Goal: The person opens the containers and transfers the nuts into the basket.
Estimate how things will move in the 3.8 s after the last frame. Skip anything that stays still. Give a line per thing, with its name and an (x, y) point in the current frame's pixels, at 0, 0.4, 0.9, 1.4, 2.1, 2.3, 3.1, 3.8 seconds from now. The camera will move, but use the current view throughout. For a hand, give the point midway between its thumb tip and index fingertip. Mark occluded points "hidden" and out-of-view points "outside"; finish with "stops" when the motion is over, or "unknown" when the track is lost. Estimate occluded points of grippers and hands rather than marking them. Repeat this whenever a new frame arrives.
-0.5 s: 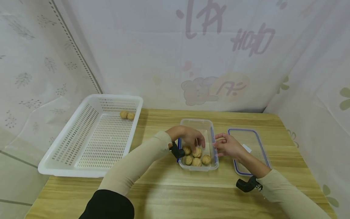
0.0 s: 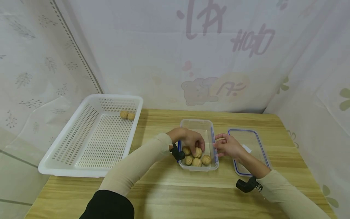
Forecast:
light brown walnut: (197, 152) (198, 152) (199, 148) (200, 140) (192, 127) (188, 123) (165, 108) (137, 100)
left hand: (195, 155) (195, 155) (197, 149) (198, 141) (191, 128) (186, 123) (162, 107) (134, 99)

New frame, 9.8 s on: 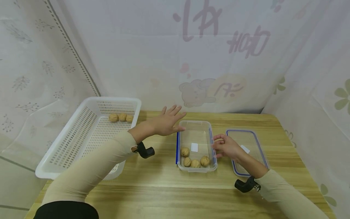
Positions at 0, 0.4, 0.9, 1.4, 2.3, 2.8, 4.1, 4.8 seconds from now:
light brown walnut: (205, 161) (205, 161) (205, 161) (205, 161) (205, 161) (205, 159) (193, 126) (173, 108)
left hand: (182, 121) (193, 133) (202, 145) (207, 157) (203, 162) (203, 160) (191, 127) (169, 108)

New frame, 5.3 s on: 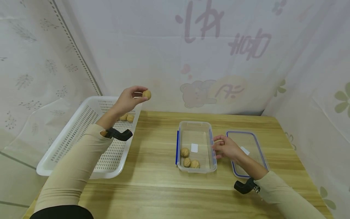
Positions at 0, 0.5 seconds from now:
light brown walnut: (147, 95) (119, 90)
left hand: (142, 94) (115, 88)

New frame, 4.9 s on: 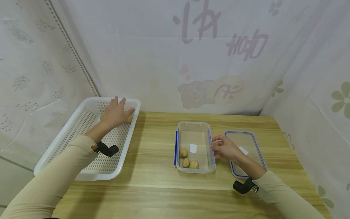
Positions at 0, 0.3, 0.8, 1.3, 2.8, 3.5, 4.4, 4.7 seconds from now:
left hand: (124, 103) (130, 106) (146, 110) (162, 116) (186, 145) (182, 153) stops

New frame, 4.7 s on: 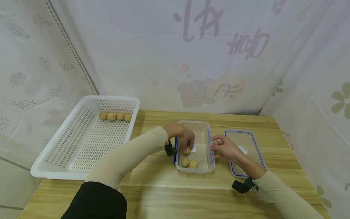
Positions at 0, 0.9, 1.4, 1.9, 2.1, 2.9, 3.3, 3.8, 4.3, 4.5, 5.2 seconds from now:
light brown walnut: (186, 150) (192, 138) (195, 131) (189, 121) (186, 118) (167, 112) (155, 111) (140, 110) (127, 113) (124, 115) (122, 123)
left hand: (183, 151) (188, 140) (191, 132) (186, 123) (183, 121) (163, 114) (151, 112) (135, 112) (123, 113) (119, 115) (118, 124)

